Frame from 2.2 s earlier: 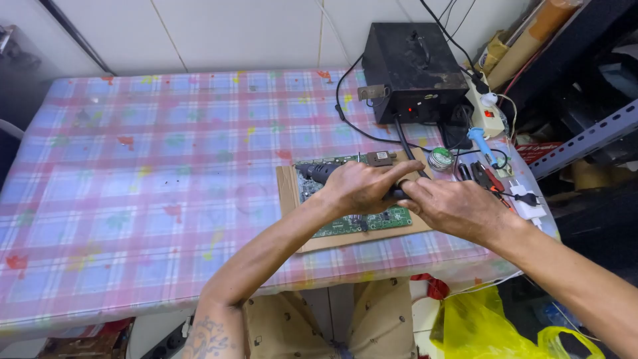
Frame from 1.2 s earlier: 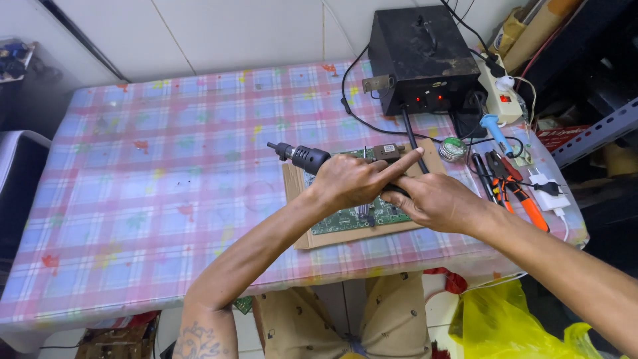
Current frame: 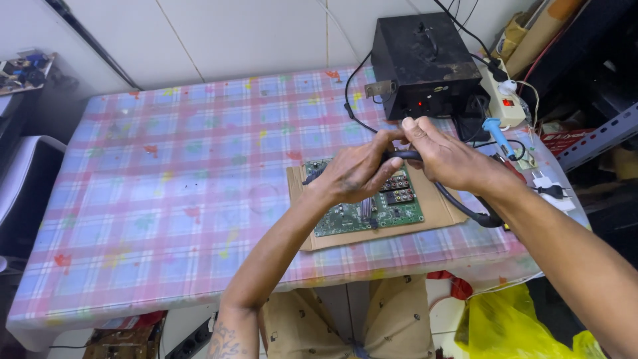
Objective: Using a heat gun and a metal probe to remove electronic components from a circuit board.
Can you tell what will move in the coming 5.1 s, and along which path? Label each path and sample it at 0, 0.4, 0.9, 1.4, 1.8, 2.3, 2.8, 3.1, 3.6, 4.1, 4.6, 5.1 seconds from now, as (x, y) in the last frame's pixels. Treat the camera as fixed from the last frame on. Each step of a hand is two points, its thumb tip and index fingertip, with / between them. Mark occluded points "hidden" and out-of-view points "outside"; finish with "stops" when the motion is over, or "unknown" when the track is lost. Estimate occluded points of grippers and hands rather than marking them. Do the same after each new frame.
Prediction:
black heat gun with hose: (351, 166) (359, 159) (366, 133) (361, 129) (362, 130) (361, 140) (367, 142) (365, 141) (363, 141) (365, 142) (370, 142) (371, 142)
screwdriver probe with clear and red handle: (366, 205) (366, 205) (366, 205) (366, 205) (380, 188) (396, 196) (394, 190) (394, 191) (392, 194) (390, 193) (388, 190) (386, 189)
left hand: (399, 164)/(407, 132) (391, 144)/(402, 141) (365, 101)/(387, 112) (353, 92)/(379, 102) (361, 94)/(378, 107) (356, 105)/(379, 117) (363, 109)/(385, 122) (360, 107)/(381, 120) (358, 107)/(378, 121) (361, 111)/(382, 123) (366, 113)/(386, 126) (368, 113)/(386, 127)
right hand: (409, 135)/(410, 143) (403, 93)/(408, 110) (385, 209)/(372, 190) (380, 196)/(363, 191) (387, 195)/(383, 189) (386, 205)/(397, 202) (376, 198)/(381, 195) (376, 199)/(379, 195) (374, 200)/(380, 196) (373, 199)/(379, 195) (371, 197)/(377, 192) (367, 199)/(375, 193)

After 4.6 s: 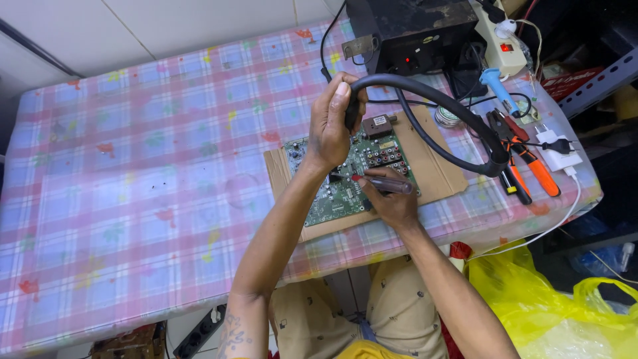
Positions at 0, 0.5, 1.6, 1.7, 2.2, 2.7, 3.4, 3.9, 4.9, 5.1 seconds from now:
screwdriver probe with clear and red handle: (377, 182) (374, 181) (386, 182) (386, 182) (387, 181) (390, 180) (378, 180) stops
left hand: (342, 87)/(368, 99) (344, 86)/(368, 101) (339, 90)/(366, 105) (340, 89)/(366, 105) (342, 90)/(369, 104) (342, 95)/(367, 108) (349, 102)/(374, 114) stops
right hand: (358, 180)/(366, 173) (355, 182)/(364, 174) (370, 178)/(373, 178) (370, 178)/(373, 177) (370, 177)/(373, 176) (374, 176)/(378, 174) (362, 178)/(369, 172) (355, 182)/(365, 174) (365, 176)/(371, 173) (359, 180)/(367, 174)

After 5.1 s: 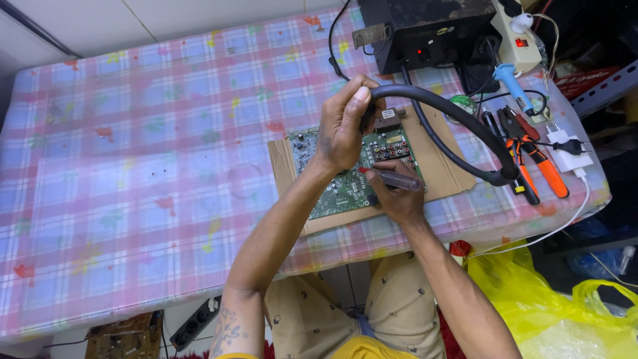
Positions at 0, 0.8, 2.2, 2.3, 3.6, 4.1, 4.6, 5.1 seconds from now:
screwdriver probe with clear and red handle: (384, 176) (382, 182) (398, 178) (398, 178) (388, 178) stops
left hand: (365, 90)/(386, 105) (369, 91)/(389, 108) (375, 97)/(398, 114) (376, 96)/(399, 115) (367, 92)/(389, 108) (368, 93)/(390, 110) (371, 93)/(393, 110) (361, 86)/(380, 107)
right hand: (366, 174)/(374, 168) (364, 180)/(371, 172) (383, 173)/(387, 171) (382, 172)/(387, 171) (371, 173)/(378, 171) stops

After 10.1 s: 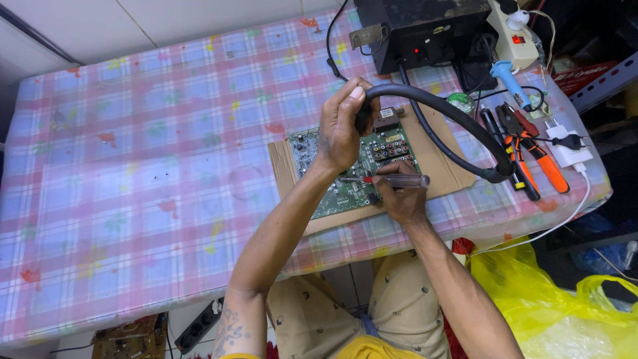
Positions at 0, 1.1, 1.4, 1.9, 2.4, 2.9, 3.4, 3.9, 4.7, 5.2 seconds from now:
black heat gun with hose: (361, 123) (369, 128) (368, 127) (365, 126) (363, 126) (359, 124) (340, 108) (325, 108) (334, 115) (340, 117)
left hand: (359, 90)/(382, 109) (369, 96)/(388, 115) (369, 97)/(388, 115) (366, 94)/(385, 113) (361, 93)/(383, 111) (355, 93)/(378, 109) (335, 61)/(356, 81) (316, 60)/(333, 80) (330, 73)/(352, 93) (335, 79)/(358, 99)

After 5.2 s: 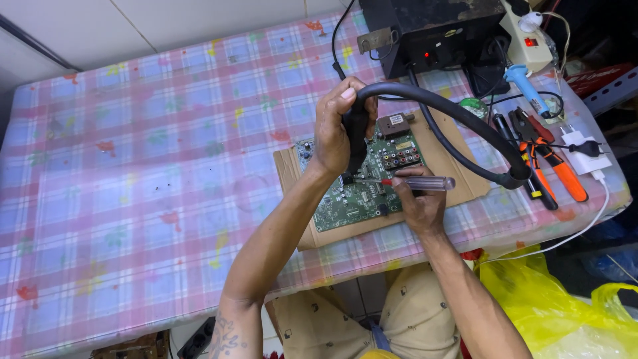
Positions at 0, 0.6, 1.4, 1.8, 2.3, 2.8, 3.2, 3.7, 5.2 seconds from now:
black heat gun with hose: (355, 131) (358, 133) (363, 133) (363, 134) (362, 133) (363, 134) (368, 137) stops
screwdriver probe with clear and red handle: (411, 182) (402, 188) (405, 191) (403, 189) (398, 186) (396, 186) (397, 190) (404, 190) (408, 191)
left hand: (350, 91)/(374, 111) (354, 96)/(375, 113) (360, 98)/(381, 117) (362, 99)/(383, 116) (361, 98)/(379, 115) (366, 99)/(383, 115) (374, 102)/(390, 119) (378, 106)/(394, 124) (372, 105)/(389, 121)
right hand: (392, 179)/(397, 176) (385, 184)/(392, 179) (388, 185)/(393, 182) (386, 185)/(392, 179) (378, 185)/(388, 180) (378, 185)/(386, 178) (377, 189)/(386, 181) (386, 187)/(393, 183) (392, 186)/(398, 182)

